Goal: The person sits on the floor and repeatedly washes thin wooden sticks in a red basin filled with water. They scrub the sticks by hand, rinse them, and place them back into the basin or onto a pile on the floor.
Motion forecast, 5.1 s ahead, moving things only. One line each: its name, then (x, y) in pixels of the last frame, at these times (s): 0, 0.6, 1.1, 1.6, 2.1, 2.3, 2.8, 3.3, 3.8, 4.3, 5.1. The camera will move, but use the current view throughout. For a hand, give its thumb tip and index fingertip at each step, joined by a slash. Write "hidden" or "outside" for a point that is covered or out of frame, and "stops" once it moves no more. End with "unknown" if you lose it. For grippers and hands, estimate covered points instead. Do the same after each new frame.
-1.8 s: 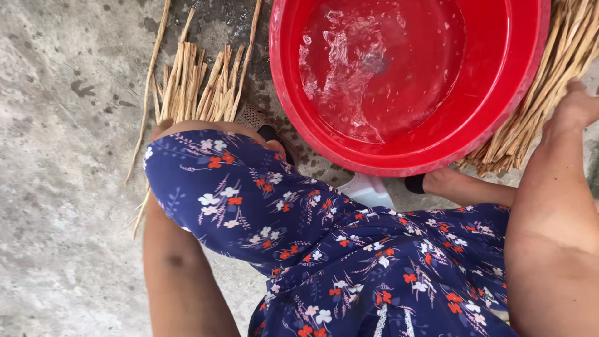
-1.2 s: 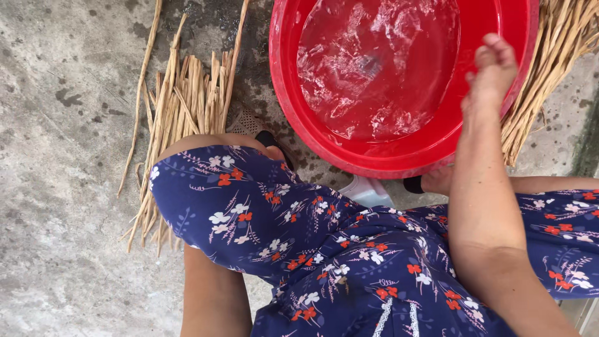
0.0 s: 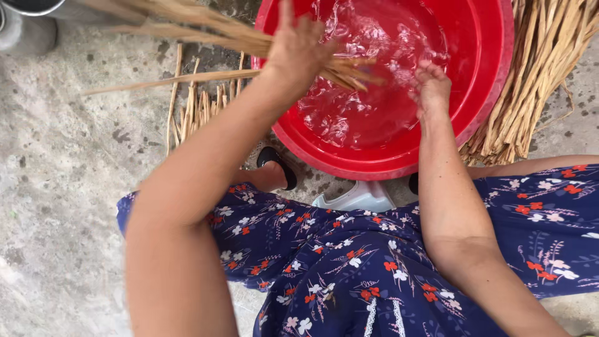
bundle of thin tan sticks: (239, 39) (307, 50) (417, 32) (332, 37) (347, 18) (340, 16) (338, 58) (344, 57) (395, 85) (351, 54) (384, 83)
left hand: (303, 67)/(335, 33) (342, 82)/(317, 79) (325, 85)/(315, 84) (350, 77)/(350, 82) (374, 43)/(363, 38) (363, 43)/(355, 45) (350, 90)/(349, 96) (366, 114)/(355, 114) (377, 129)/(369, 119) (337, 116)/(322, 102) (356, 136)/(344, 130)
right hand: (419, 68)/(420, 61) (344, 100)/(369, 56) (401, 74)/(406, 70) (327, 122)/(330, 119) (371, 66)/(359, 60) (376, 87)/(370, 87) (350, 107)/(351, 111) (336, 100)/(350, 90) (398, 56)/(393, 56) (337, 53)/(333, 54) (384, 49)/(383, 46)

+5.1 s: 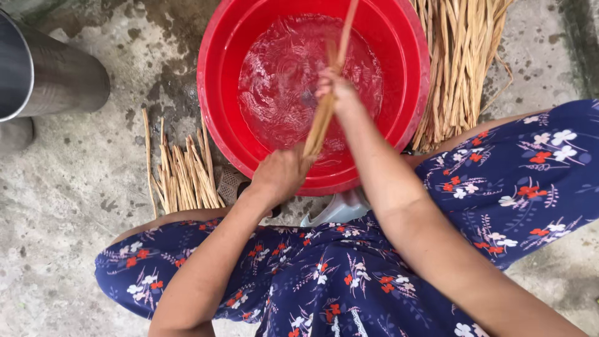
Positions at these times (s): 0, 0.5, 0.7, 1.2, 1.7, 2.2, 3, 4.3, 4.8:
bundle of thin tan sticks: (327, 98) (287, 87) (306, 95) (290, 83) (344, 122) (295, 103) (296, 92) (308, 82) (324, 103)
left hand: (309, 153)/(300, 149) (264, 127)/(264, 127) (303, 143)/(293, 149) (263, 144)/(261, 141) (317, 160)/(313, 159) (294, 126)/(302, 135) (281, 104)/(300, 106) (306, 136)/(310, 133) (328, 144)/(324, 149)
right hand: (321, 67)/(321, 65) (319, 54)/(298, 69) (294, 84)/(293, 81) (338, 53)/(318, 70) (361, 73)/(353, 76) (278, 94)/(276, 97) (295, 70)/(295, 79) (304, 64)/(292, 76) (320, 73)/(315, 79)

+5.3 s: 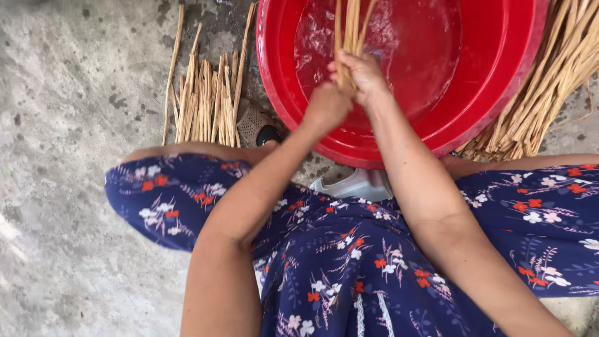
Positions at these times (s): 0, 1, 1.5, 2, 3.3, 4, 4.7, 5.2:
bundle of thin tan sticks: (349, 51) (403, 88) (339, 48) (382, 78) (399, 47) (395, 53) (365, 47) (375, 44)
left hand: (352, 95)/(346, 102) (371, 149)/(362, 151) (335, 105)/(330, 114) (337, 122)/(336, 126) (332, 83)/(325, 77) (385, 108)/(372, 108) (353, 108)/(334, 117) (329, 91)/(326, 82)
right hand: (343, 44)/(338, 47) (418, 33)/(410, 35) (329, 47)/(325, 44) (440, 30)/(417, 35) (406, 69)/(413, 67) (372, 61)/(367, 63) (353, 41)/(349, 41) (421, 22)/(389, 32)

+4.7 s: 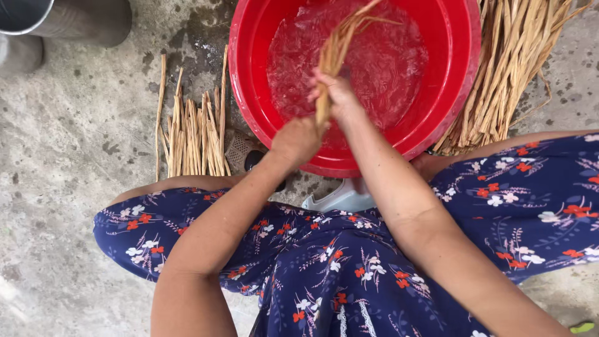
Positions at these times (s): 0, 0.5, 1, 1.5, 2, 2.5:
bundle of thin tan sticks: (330, 67) (337, 64) (371, 104) (346, 70) (317, 53) (318, 59)
left hand: (328, 122)/(312, 133) (303, 109)/(300, 103) (334, 137)/(325, 144) (341, 117)/(339, 138) (314, 76)/(329, 91) (300, 71)/(325, 72)
right hand: (320, 64)/(317, 64) (375, 40)/(351, 53) (419, 52)/(396, 55) (343, 47)/(335, 52) (316, 43)/(309, 34) (332, 37)/(327, 14)

